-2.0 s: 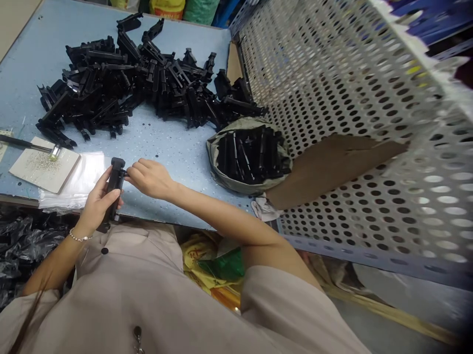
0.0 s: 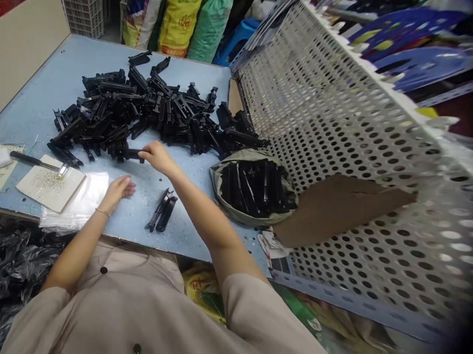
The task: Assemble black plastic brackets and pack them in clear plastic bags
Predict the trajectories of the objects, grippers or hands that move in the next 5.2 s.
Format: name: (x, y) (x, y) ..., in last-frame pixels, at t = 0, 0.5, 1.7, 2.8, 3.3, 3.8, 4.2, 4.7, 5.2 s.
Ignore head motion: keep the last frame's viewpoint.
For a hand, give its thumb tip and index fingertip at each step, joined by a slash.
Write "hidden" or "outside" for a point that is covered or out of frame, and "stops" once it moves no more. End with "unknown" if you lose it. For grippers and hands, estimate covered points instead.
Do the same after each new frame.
black plastic bracket pair: (129, 153) (134, 192) (129, 197) (129, 199) (123, 197) (164, 228) stops
black plastic bracket pair: hidden hidden hidden hidden (113, 156) (105, 166) (122, 200) (116, 193) (149, 226)
left hand: (133, 179)/(134, 179) (140, 190)/(131, 174) (135, 195)/(126, 177) (132, 193)/(125, 180) (125, 188)/(124, 194) (112, 179)/(117, 181) (126, 193)/(121, 178) (117, 180)/(119, 178) (130, 190)/(127, 185)
right hand: (136, 154)/(139, 158) (142, 176)/(144, 175) (139, 187)/(140, 196) (139, 188)/(138, 187) (127, 211)/(134, 209) (118, 168)/(120, 166) (130, 186)/(130, 182) (118, 221)/(125, 217) (136, 157)/(136, 165)

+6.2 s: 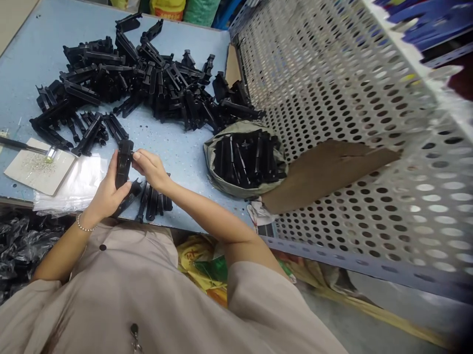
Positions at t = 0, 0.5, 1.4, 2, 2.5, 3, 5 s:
black plastic bracket pair: (123, 165) (116, 163) (117, 167) (138, 179) stops
black plastic bracket pair: hidden hidden (118, 125) (121, 125) (120, 172) (116, 175) (123, 175)
left hand: (131, 182)/(117, 149) (120, 164)/(118, 152) (123, 183)/(111, 154) (127, 171)/(123, 174) (125, 170)/(116, 147) (118, 172)/(119, 154) (112, 174)/(115, 165)
right hand: (136, 150)/(134, 165) (119, 198)/(126, 193) (124, 151)/(128, 171) (129, 133)/(128, 144) (127, 151)/(131, 157) (121, 164)/(129, 168) (125, 198)/(125, 185)

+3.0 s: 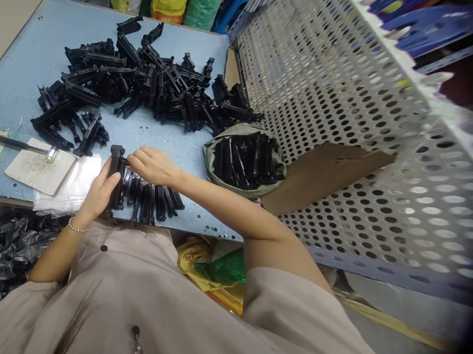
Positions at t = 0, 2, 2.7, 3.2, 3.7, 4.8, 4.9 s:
black plastic bracket pair: (117, 176) (123, 176) (96, 166) (108, 163) (94, 185) hidden hidden
clear plastic bag: hidden hidden (83, 186) (89, 181) (93, 183) hidden hidden
left hand: (119, 172)/(119, 155) (113, 175)/(115, 165) (88, 178)/(83, 179) (76, 183)/(85, 172) (88, 207)/(103, 198) unknown
right hand: (121, 165)/(130, 169) (126, 199)/(125, 186) (100, 178)/(99, 179) (114, 179)/(110, 179) (107, 193)/(106, 191) (139, 194)/(141, 179) (139, 193)/(140, 178)

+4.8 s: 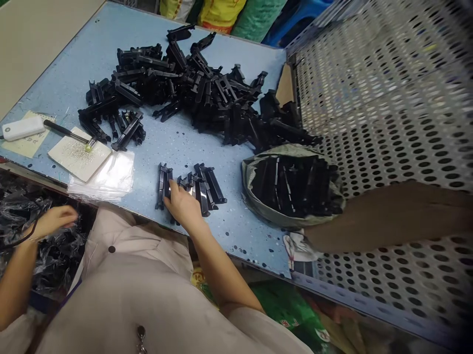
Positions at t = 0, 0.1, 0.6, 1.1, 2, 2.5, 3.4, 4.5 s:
black plastic bracket pair: (185, 186) (185, 186) (185, 186) (185, 186) (185, 186) (181, 201) (139, 175) (140, 171)
black plastic bracket pair: (165, 186) (161, 185) (154, 170) (135, 161) (69, 217) hidden hidden hidden
clear plastic bag: (113, 174) (113, 174) (120, 172) (116, 172) (69, 215) hidden hidden hidden
right hand: (168, 196)/(171, 182) (167, 195)/(170, 180) (152, 182)/(148, 180) (133, 171)/(133, 172) (145, 195)/(140, 191) (184, 208)/(187, 208) (133, 182)/(130, 183) (137, 179)/(136, 182)

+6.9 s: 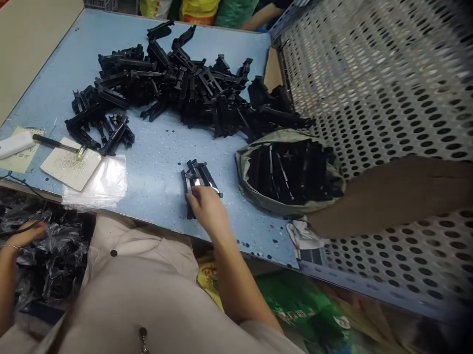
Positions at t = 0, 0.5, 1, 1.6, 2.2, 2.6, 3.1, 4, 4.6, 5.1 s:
black plastic bracket pair: (191, 190) (193, 190) (124, 172) (127, 167) (118, 168) (118, 166) (123, 166) (125, 189) (93, 204) hidden
clear plastic bag: (105, 182) (110, 180) (106, 180) (107, 179) (107, 180) (107, 180) (106, 182) (118, 182) (92, 202) hidden
right hand: (185, 196)/(184, 192) (191, 201)/(194, 193) (125, 181)/(124, 180) (126, 180)/(126, 179) (121, 180)/(122, 180) (118, 177)/(119, 177) (119, 175)/(122, 176) (128, 195)/(126, 183) (116, 221)/(113, 216) (211, 188)/(213, 184)

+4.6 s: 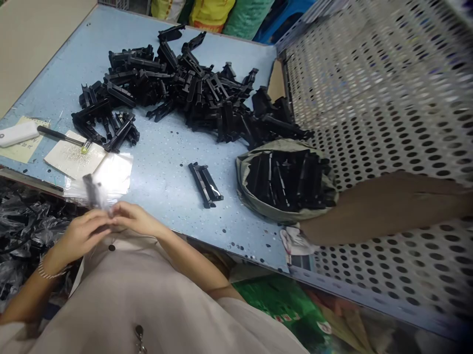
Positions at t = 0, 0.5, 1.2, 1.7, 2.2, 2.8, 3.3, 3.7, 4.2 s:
black plastic bracket pair: (205, 185) (204, 184) (156, 172) (129, 161) (135, 158) (130, 164) (115, 182) (74, 210) hidden
clear plastic bag: (115, 173) (115, 173) (117, 172) (111, 174) (115, 172) (113, 173) (104, 184) (53, 217) hidden
right hand: (118, 215)/(115, 211) (211, 190)/(213, 186) (157, 183)/(155, 186) (126, 170)/(125, 172) (133, 171)/(130, 174) (133, 177)/(131, 180) (127, 191)/(129, 185) (99, 220)/(101, 221) (90, 228)/(95, 229)

